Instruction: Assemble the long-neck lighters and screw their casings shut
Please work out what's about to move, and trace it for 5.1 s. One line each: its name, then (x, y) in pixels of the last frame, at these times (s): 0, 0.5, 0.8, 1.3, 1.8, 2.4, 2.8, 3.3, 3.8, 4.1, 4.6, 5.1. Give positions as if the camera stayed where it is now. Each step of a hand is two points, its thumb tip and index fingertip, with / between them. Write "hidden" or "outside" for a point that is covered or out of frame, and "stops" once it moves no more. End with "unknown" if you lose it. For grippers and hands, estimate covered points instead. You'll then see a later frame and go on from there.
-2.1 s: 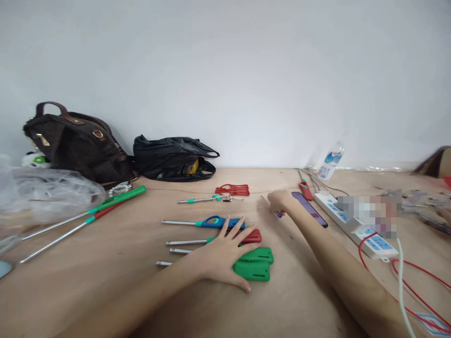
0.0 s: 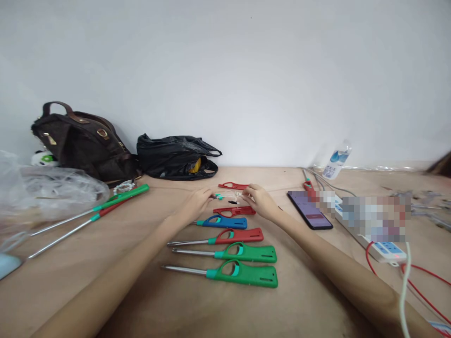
metal lighter neck with wired mechanism: (210, 197) (214, 209) stops
left hand: (209, 199)/(215, 201) (212, 208)/(215, 210) (213, 209)/(216, 210) (214, 211)/(214, 214) (214, 211)/(222, 210) (215, 212)/(218, 213) stops
right hand: (244, 196)/(243, 197) (247, 209)/(243, 208) (245, 209)/(242, 208) (246, 209)/(242, 208) (246, 209)/(243, 208) (245, 209)/(242, 209) (247, 209)/(243, 208) (247, 209)/(243, 209) (245, 211)/(243, 210) (244, 210)/(243, 212) (244, 209)/(238, 209) (244, 210)/(236, 209)

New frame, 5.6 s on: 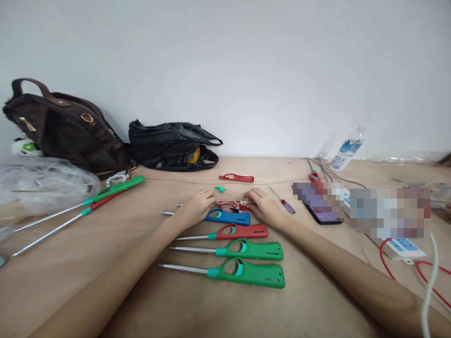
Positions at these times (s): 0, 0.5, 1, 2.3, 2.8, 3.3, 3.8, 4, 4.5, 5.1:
metal lighter neck with wired mechanism: (216, 204) (216, 204) (215, 205) (216, 204) (194, 204) stops
left hand: (213, 204)/(216, 208) (215, 204)/(217, 206) (215, 204)/(217, 208) (216, 204)/(222, 204) (226, 202)/(227, 204) (227, 203)/(227, 204) (223, 203)/(227, 203) stops
right hand: (248, 203)/(245, 202) (246, 203)/(240, 204) (245, 204)/(241, 205) (244, 199)/(241, 202) (240, 202)/(236, 203) (239, 202)/(235, 204) (239, 200)/(235, 205) (237, 202)/(232, 204) (235, 206)/(231, 204) (239, 204)/(237, 206)

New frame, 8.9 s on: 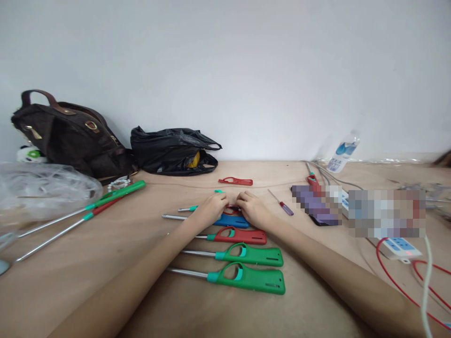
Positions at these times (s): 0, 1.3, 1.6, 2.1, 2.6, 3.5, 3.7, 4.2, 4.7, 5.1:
metal lighter neck with wired mechanism: (193, 208) (191, 210) (184, 212) (180, 212) (181, 212) (209, 210) (206, 209) (208, 210) (183, 211) (185, 211)
small teal trigger: (218, 192) (218, 192) (218, 192) (218, 192) (218, 192) (218, 192) (218, 192) (220, 194) (229, 208) (231, 211)
left hand: (223, 205)/(226, 209) (225, 207)/(226, 207) (225, 205)/(227, 210) (225, 207)/(225, 211) (229, 209)/(231, 211) (224, 198)/(226, 201) (217, 189)/(220, 190) (220, 196)/(224, 194) (227, 207)/(228, 210) (229, 210)/(232, 211)
right hand: (239, 206)/(234, 208) (240, 212)/(242, 214) (241, 212)/(243, 214) (241, 211)/(244, 213) (241, 211)/(244, 213) (241, 212)/(243, 214) (241, 213)/(242, 214) (242, 213)/(241, 214) (241, 211)/(243, 213) (241, 210)/(244, 211)

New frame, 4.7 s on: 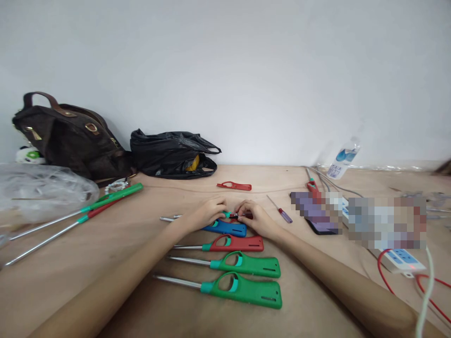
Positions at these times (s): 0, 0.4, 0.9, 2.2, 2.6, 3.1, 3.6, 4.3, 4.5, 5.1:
metal lighter neck with wired mechanism: (180, 216) (181, 217) (187, 216) (189, 216) stops

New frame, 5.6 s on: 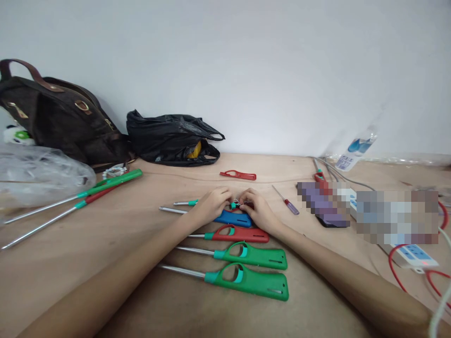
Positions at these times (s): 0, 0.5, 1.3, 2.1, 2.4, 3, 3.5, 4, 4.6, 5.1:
metal lighter neck with wired mechanism: (192, 203) (192, 201) (191, 202) (192, 203) (192, 204) (214, 206) stops
left hand: (227, 200)/(231, 205) (228, 201)/(232, 203) (227, 201)/(230, 204) (223, 209)/(232, 208) (221, 212)/(230, 212) (215, 200)/(223, 201) (217, 205)/(217, 208) (212, 205)/(214, 209) stops
right hand: (242, 206)/(241, 207) (242, 206)/(240, 207) (243, 206)/(241, 206) (243, 208)/(239, 211) (245, 205)/(240, 208) (248, 205)/(233, 202) (245, 206)/(232, 207) stops

